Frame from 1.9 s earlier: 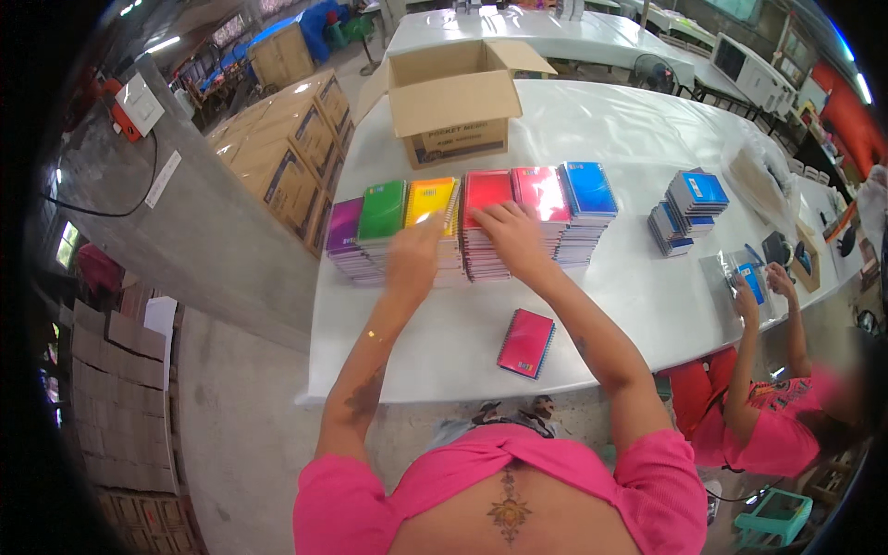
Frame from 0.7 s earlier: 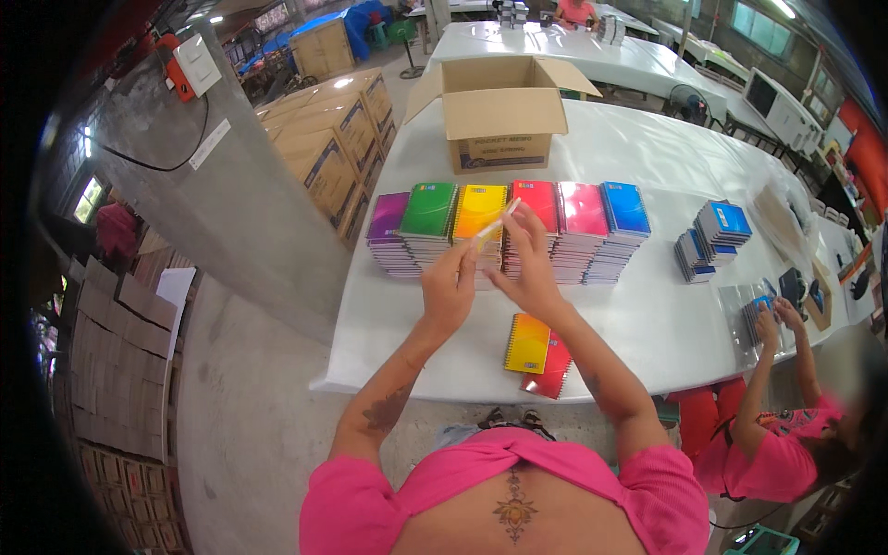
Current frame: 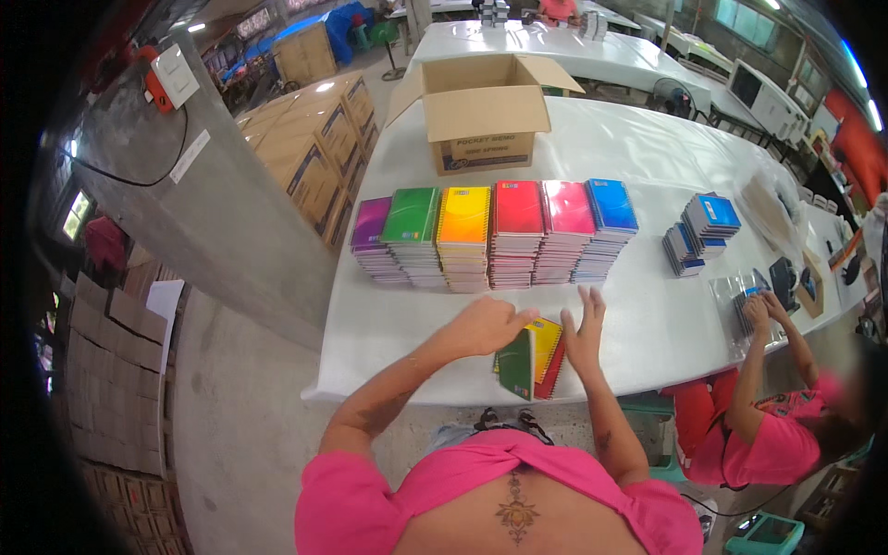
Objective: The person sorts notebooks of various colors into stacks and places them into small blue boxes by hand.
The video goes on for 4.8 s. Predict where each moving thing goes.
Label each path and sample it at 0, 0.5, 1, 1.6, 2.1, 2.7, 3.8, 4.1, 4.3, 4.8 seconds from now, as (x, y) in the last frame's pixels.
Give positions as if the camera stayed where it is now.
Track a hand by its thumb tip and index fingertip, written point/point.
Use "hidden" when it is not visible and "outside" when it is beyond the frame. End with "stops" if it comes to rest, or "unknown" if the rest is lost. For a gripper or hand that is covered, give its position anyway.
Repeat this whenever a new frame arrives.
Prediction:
green spiral notebook: (412, 215) (406, 215) (537, 345) (534, 350) (534, 350) (534, 350) hidden hidden hidden hidden
pink spiral notebook: (566, 207) (560, 215) (556, 366) (556, 366) (556, 366) hidden hidden hidden hidden hidden
purple spiral notebook: (370, 221) (370, 221) (370, 221) (372, 222) (372, 222) (477, 276) (533, 349) hidden hidden hidden
left hand: (523, 319)/(510, 316) (394, 246)/(398, 221) (522, 369)/(533, 353) (379, 260)/(377, 233) (386, 250)/(384, 234) (453, 317)/(460, 300) (536, 343)/(532, 319) (530, 358)/(531, 310) stops
right hand: (560, 317)/(577, 289) (572, 261)/(562, 241) (583, 328)/(582, 317) (589, 343)/(586, 333) (587, 347)/(580, 340) (578, 328)/(549, 322) (550, 331)/(560, 320) (544, 362)/(584, 309) (526, 364)/(565, 319) (529, 365)/(557, 329)

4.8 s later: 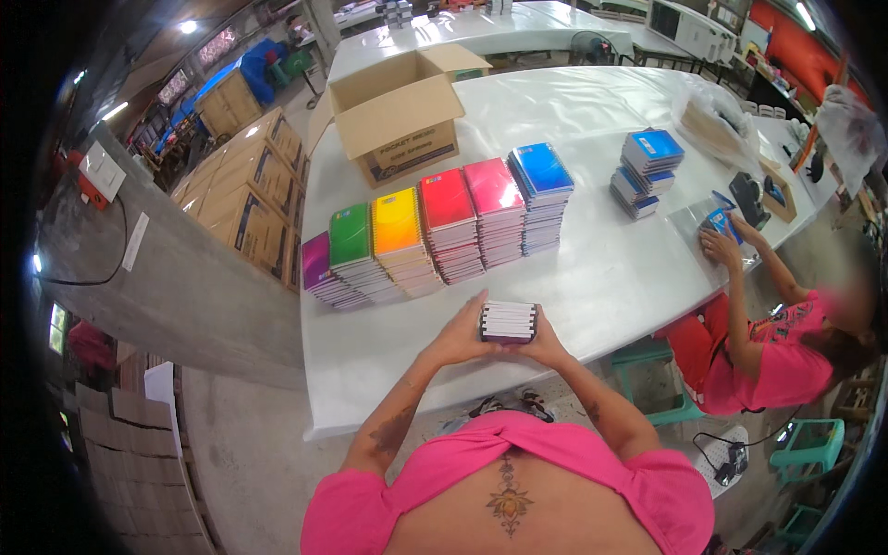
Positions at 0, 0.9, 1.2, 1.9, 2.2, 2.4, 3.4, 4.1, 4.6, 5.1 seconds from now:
bundle of spiral notebooks: (508, 322) (606, 308) (671, 216) (663, 131) stops
blue spiral notebook: hidden hidden (535, 169) (535, 169) (535, 169) (535, 171) (545, 334) hidden hidden hidden
pink spiral notebook: (493, 186) (493, 186) (493, 186) (493, 186) (493, 186) (491, 184) (520, 325) hidden hidden hidden
red spiral notebook: hidden hidden hidden hidden hidden (450, 196) hidden (526, 318) (504, 304) hidden
yellow spiral notebook: hidden hidden hidden hidden hidden (404, 214) hidden (493, 353) (512, 339) (504, 354)
yellow spiral notebook: hidden hidden hidden hidden hidden hidden hidden (395, 221) (389, 222) (469, 284)
left hand: (505, 346)/(494, 296) (567, 319)/(595, 294) (586, 293)/(589, 249) (580, 294)/(577, 267) (560, 282)/(557, 255) (526, 230)/(520, 209) (487, 305)/(480, 282) (477, 307)/(469, 326) (397, 254)/(395, 234) (477, 322)/(475, 287)
right hand: (503, 349)/(522, 306) (610, 293)/(580, 296) (687, 216)/(672, 215) (672, 133)/(666, 156) (648, 175)/(641, 179) (565, 208)/(562, 186) (520, 274)/(515, 256) (538, 351)/(530, 340) (518, 313)/(514, 298) (497, 307)/(506, 269)

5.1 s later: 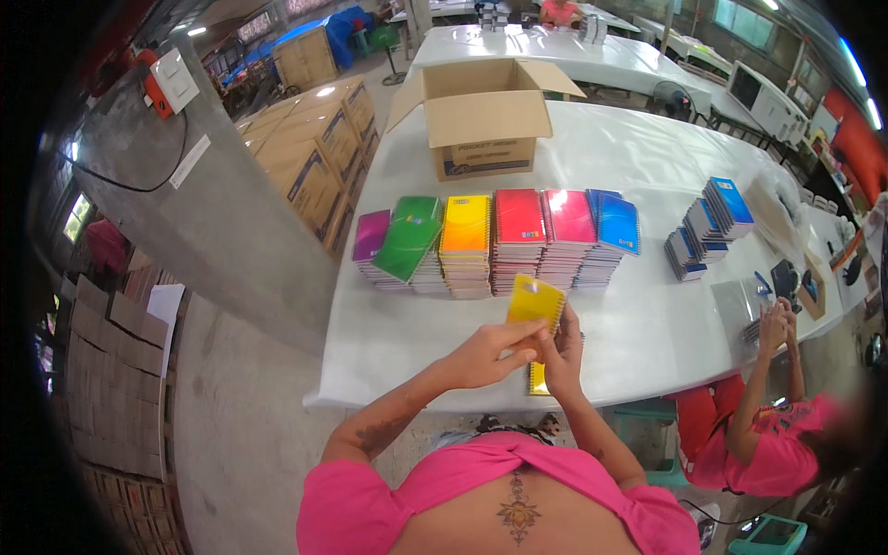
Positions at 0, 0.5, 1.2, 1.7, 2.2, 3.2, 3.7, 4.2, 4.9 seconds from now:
yellow spiral notebook: (536, 305) (576, 349) (576, 349) hidden hidden hidden hidden hidden hidden
green spiral notebook: (408, 236) (527, 312) (550, 354) (550, 354) (550, 354) hidden hidden hidden hidden
blue spiral notebook: (617, 223) (617, 223) (636, 219) (546, 381) (546, 381) (546, 381) hidden hidden hidden
red spiral notebook: (519, 215) (519, 215) (524, 217) (575, 353) (571, 350) (558, 363) hidden hidden hidden
purple spiral notebook: (370, 234) (370, 234) (370, 234) (370, 234) (371, 232) (591, 342) (576, 338) hidden hidden
purple spiral notebook: hidden hidden hidden hidden hidden (565, 323) (543, 356) hidden hidden
left hand: (523, 341)/(531, 308) (500, 321)/(504, 313) (512, 247)/(517, 228) (551, 386)/(563, 367) (382, 266)/(378, 244) (556, 360)/(564, 350) (541, 344)/(533, 339) (536, 376)/(536, 322) (512, 367)/(515, 347)
right hand: (543, 332)/(559, 298) (587, 330)/(605, 308) (655, 236)/(653, 227) (592, 325)/(584, 317) (607, 334)/(604, 327) (609, 329)/(587, 324) (569, 341)/(571, 339) (549, 368)/(582, 324) (545, 365)/(578, 330)

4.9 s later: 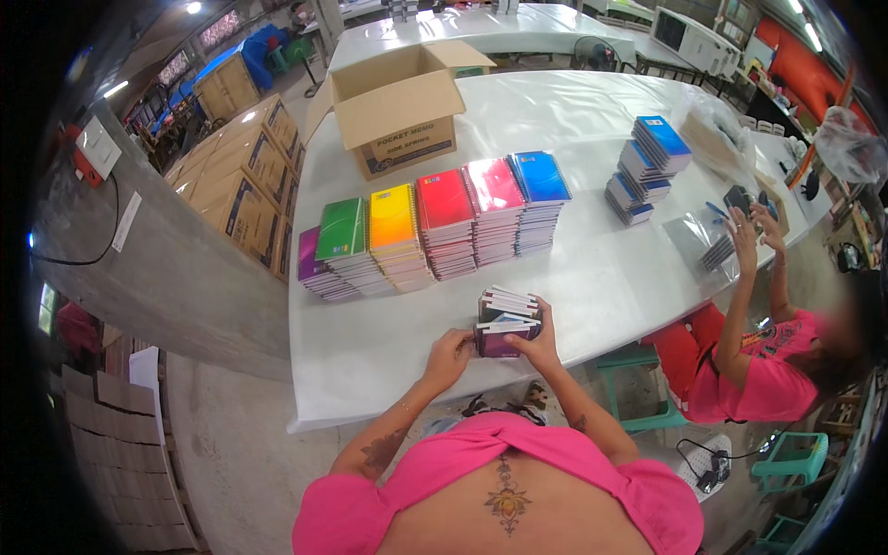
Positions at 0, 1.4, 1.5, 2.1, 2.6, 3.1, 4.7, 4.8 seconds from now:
bundle of spiral notebooks: (508, 322) (514, 321) (522, 324) (585, 346) (631, 251) (589, 210) stops
pink spiral notebook: (493, 185) (493, 185) (493, 185) (493, 185) (493, 185) (493, 185) (506, 334) (507, 332)
left hand: (473, 347)/(471, 326) (508, 346)/(495, 286) (524, 347)/(510, 281) (573, 357)/(593, 326) (572, 310)/(585, 269) (577, 313)/(579, 281) (509, 299)/(493, 308) (508, 299)/(494, 306)
right hand: (504, 338)/(531, 296) (499, 348)/(521, 308) (498, 349)/(516, 310) (596, 324)/(564, 332) (646, 249)/(639, 251) (594, 215)/(593, 226) (535, 277)/(528, 266) (528, 265)/(520, 250)

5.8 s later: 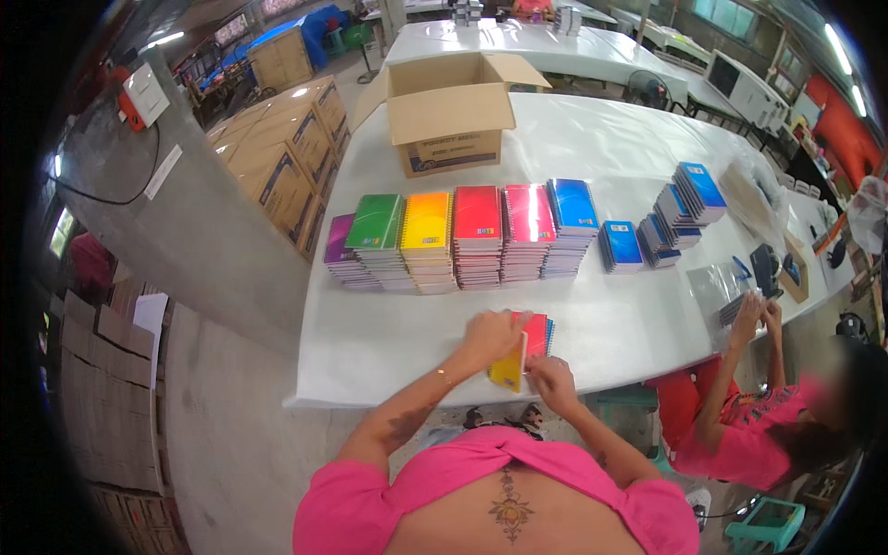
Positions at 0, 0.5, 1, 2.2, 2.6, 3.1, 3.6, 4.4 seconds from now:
yellow spiral notebook: (426, 221) (426, 221) (506, 299) (548, 355) (548, 355) hidden hidden hidden
pink spiral notebook: (529, 212) (529, 212) (529, 212) (536, 210) (531, 308) (510, 336) stops
red spiral notebook: (477, 212) (477, 212) (477, 212) (477, 212) (482, 217) (527, 346) stops
purple spiral notebook: (340, 237) (340, 237) (340, 237) (340, 237) (340, 237) (340, 237) (345, 235) (328, 217)
left hand: (528, 317)/(508, 326) (425, 262)/(426, 248) (498, 331)/(508, 310) (490, 245)/(487, 220) (466, 256)/(471, 237) (413, 273)/(409, 256) (336, 250)/(328, 250) (311, 237)/(310, 212)
right hand: (530, 377)/(525, 365) (466, 328)/(468, 301) (481, 328)/(501, 296) (523, 249)/(524, 220) (562, 306)/(560, 298) (561, 309)/(560, 296) (572, 323)/(573, 313) (575, 228)/(568, 214)

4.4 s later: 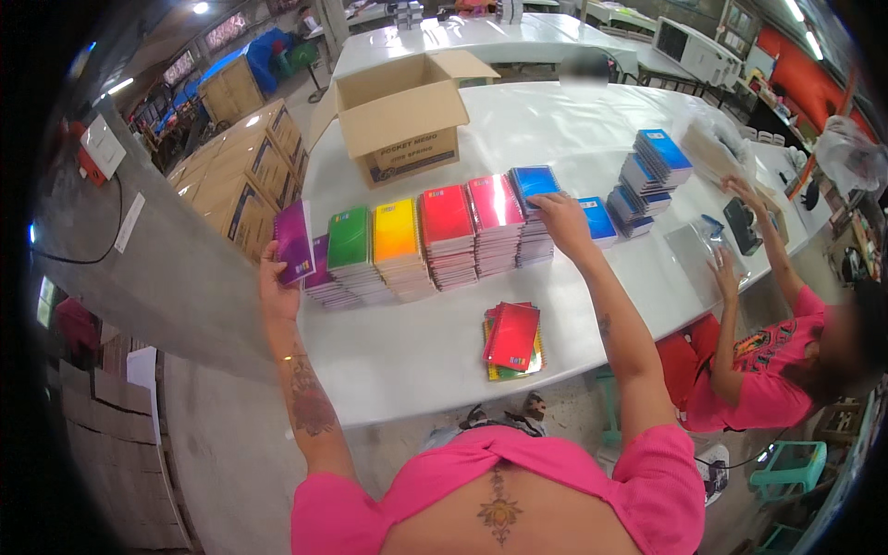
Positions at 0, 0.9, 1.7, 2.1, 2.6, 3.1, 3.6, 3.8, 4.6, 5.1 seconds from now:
bundle of spiral notebooks: hidden (506, 339) (514, 328) (510, 334) (516, 334) (508, 332) (525, 334) (566, 324) (593, 220) (587, 210)
purple spiral notebook: (294, 243) (502, 335) hidden hidden hidden hidden hidden hidden hidden hidden
left hand: (281, 266)/(276, 241) (494, 324)/(482, 306) (506, 352)/(499, 308) (496, 356)/(494, 314) (497, 352)/(495, 314) (502, 356)/(498, 310) (522, 358)/(521, 319) (552, 342)/(561, 308) (573, 225)/(574, 232) (569, 211)/(567, 220)
right hand: (541, 211)/(532, 198) (508, 318)/(511, 316) (506, 354)/(539, 305) (521, 358)/(527, 341) (517, 359)/(549, 305) (500, 359)/(521, 322) (515, 355)/(531, 320) (598, 323)/(564, 321) (636, 215)/(611, 220) (606, 234)/(598, 244)

